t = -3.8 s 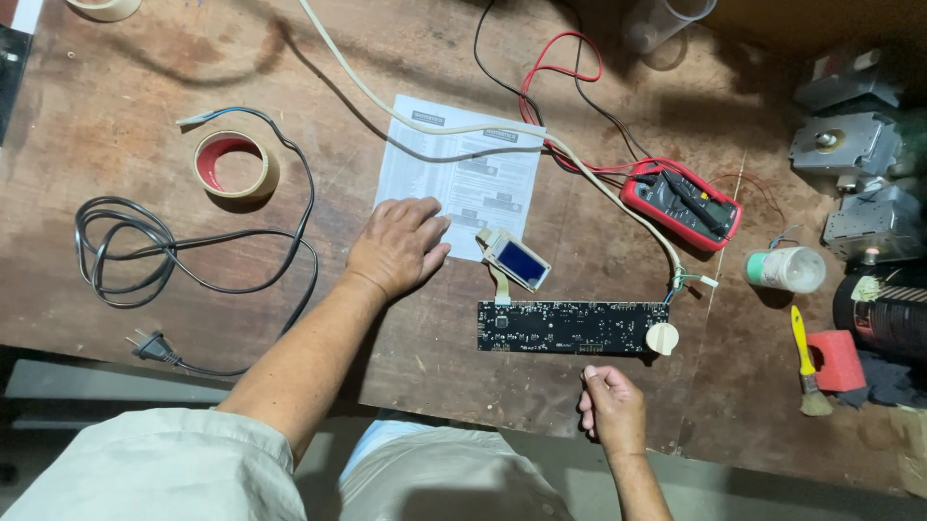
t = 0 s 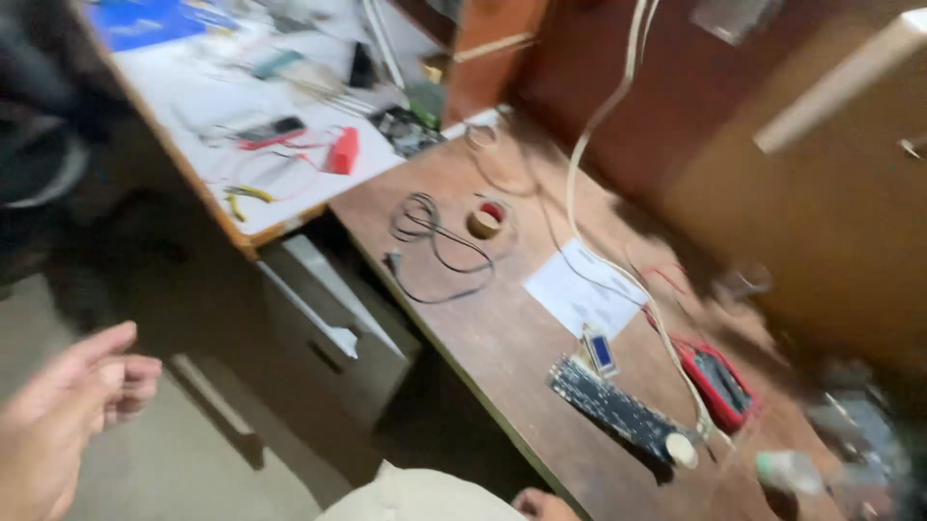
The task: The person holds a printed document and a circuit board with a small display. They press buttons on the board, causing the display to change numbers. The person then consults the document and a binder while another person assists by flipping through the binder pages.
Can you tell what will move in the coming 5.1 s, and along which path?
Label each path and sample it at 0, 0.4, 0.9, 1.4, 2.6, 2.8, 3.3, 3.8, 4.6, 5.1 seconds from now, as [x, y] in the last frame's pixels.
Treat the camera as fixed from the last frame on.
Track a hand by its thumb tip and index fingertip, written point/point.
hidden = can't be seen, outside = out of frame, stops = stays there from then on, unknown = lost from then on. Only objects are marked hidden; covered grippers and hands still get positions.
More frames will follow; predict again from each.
printed white paper sheet: [585, 294] [585, 294] [585, 294] [597, 308] [483, 408] [443, 441] [256, 471] outside outside [186, 450]
left hand: [125, 372]/[138, 335] [407, 466]/[407, 450] [535, 365]/[521, 355] [550, 293]/[546, 296] [461, 476]/[459, 459] [421, 518]/[418, 516] outside outside outside outside
right hand: [514, 505]/[518, 511] outside/[580, 518] outside/[636, 514] outside [585, 414]/[549, 404] [531, 432]/[510, 415] [332, 463]/[330, 454] [35, 500]/[33, 496] outside/[11, 480] [231, 426]/[225, 424]

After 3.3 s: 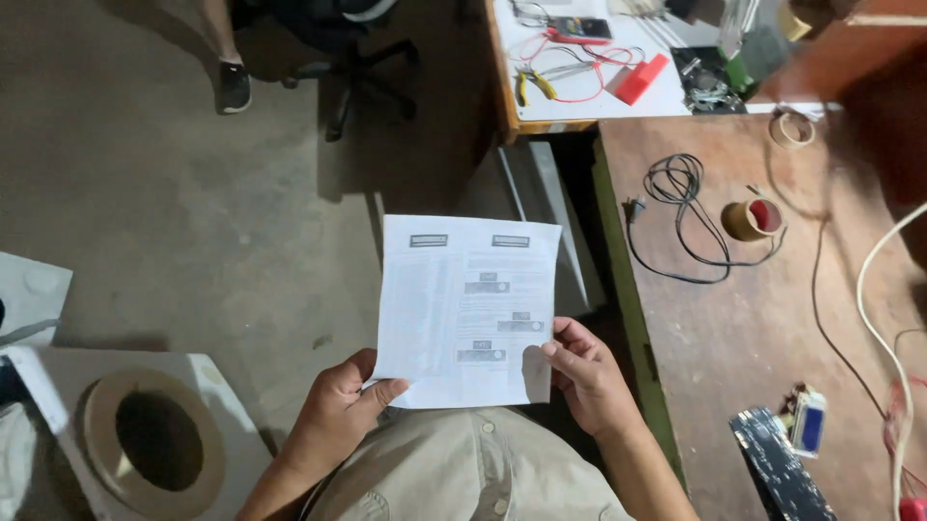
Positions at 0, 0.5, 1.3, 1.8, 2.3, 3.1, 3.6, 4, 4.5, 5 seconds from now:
printed white paper sheet: [466, 311] [295, 254] [269, 222] [420, 265] [619, 339] [731, 333] [732, 333] [738, 309] [731, 305] [710, 250]
left hand: [402, 383]/[399, 380] [198, 299]/[191, 339] [195, 276]/[181, 313] [333, 283]/[326, 302] [562, 328]/[560, 337] [724, 290]/[714, 293] [720, 296]/[705, 285] [715, 276]/[700, 270] [709, 270]/[692, 266] [680, 226]/[662, 234]
right hand: [543, 343]/[536, 335] [334, 237]/[326, 233] [310, 197]/[317, 213] [472, 263]/[459, 260] [686, 379]/[671, 376] [721, 460]/[709, 453] [716, 514]/[695, 506] outside outside outside

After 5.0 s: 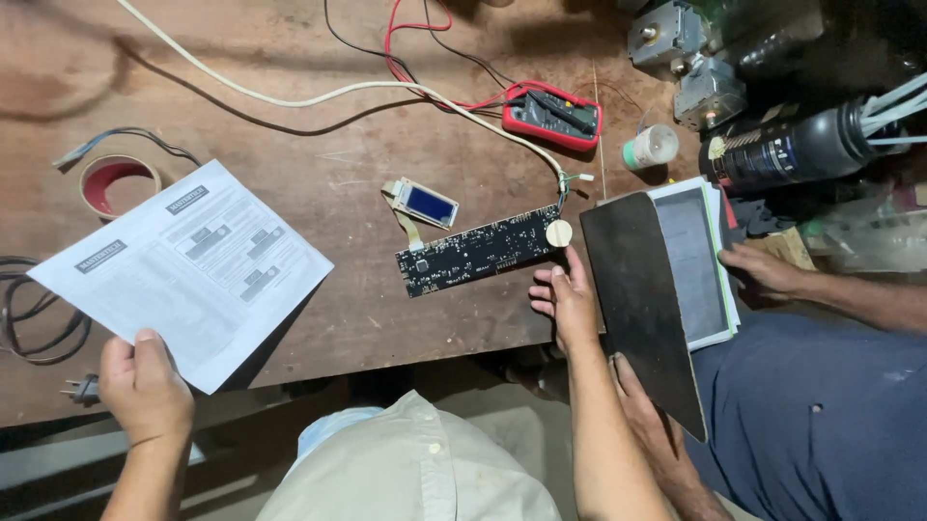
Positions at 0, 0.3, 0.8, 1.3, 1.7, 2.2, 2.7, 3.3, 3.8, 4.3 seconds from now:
printed white paper sheet: [191, 275] [153, 304] [309, 327] [368, 344] [478, 335] [498, 328] [487, 368] [509, 403] [489, 407] [483, 408]
black circuit board with knob and small display: [481, 250] [411, 237] [324, 214] stops
left hand: [142, 336]/[157, 358] [103, 369]/[121, 364] [242, 367]/[255, 337] [296, 371]/[298, 381] [417, 367]/[408, 380] [407, 364]/[402, 374] [331, 298]/[326, 335] stops
right hand: [556, 268]/[567, 247] [495, 267]/[507, 243] [436, 289]/[425, 270] [463, 403]/[468, 413] [543, 387]/[537, 382] [553, 362]/[544, 359] [507, 401]/[514, 400] [508, 472]/[512, 475] [490, 476]/[501, 474] [490, 474]/[498, 474]

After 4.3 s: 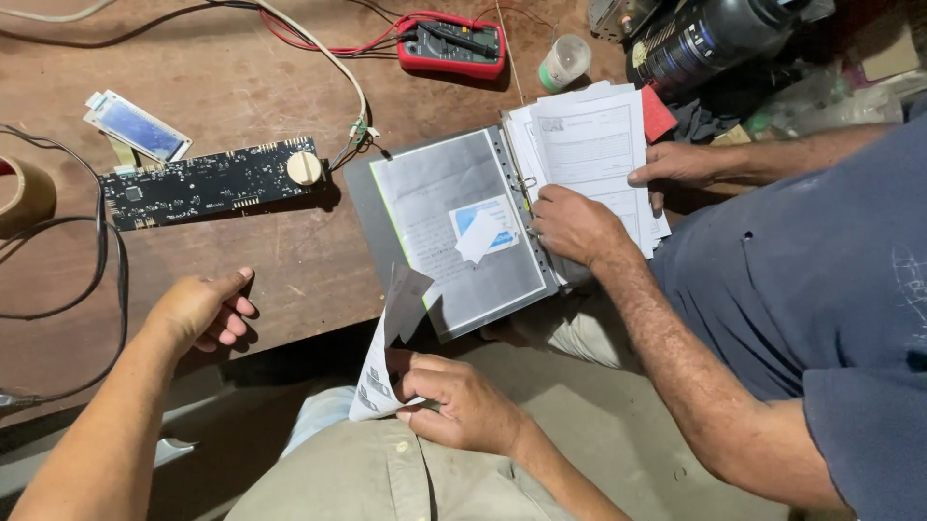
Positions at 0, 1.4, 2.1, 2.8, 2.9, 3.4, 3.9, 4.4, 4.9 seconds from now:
printed white paper sheet: [391, 344] [439, 252] [439, 252] [440, 253] [438, 253] [439, 254] [441, 252] [439, 253] [399, 295]
right hand: [407, 411]/[414, 409] [485, 288]/[490, 263] [484, 288]/[489, 261] [484, 289]/[489, 261] [484, 288]/[489, 261] [482, 289]/[488, 261] [481, 289]/[487, 261] [481, 282]/[496, 253] [450, 259]/[450, 267]

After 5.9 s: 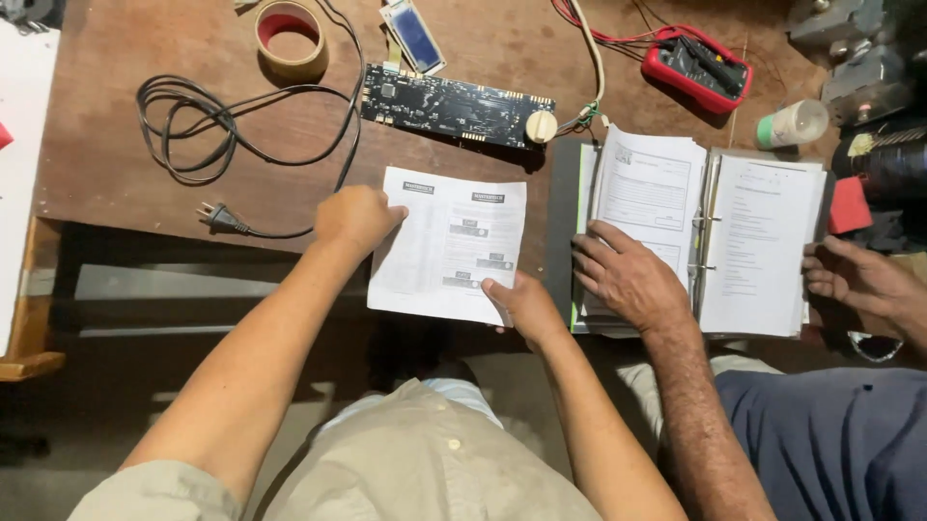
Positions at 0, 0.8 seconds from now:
printed white paper sheet: [449, 246] [424, 233]
left hand: [406, 210]/[383, 219] [362, 209]/[337, 218]
right hand: [482, 279]/[487, 282] [495, 230]/[494, 237]

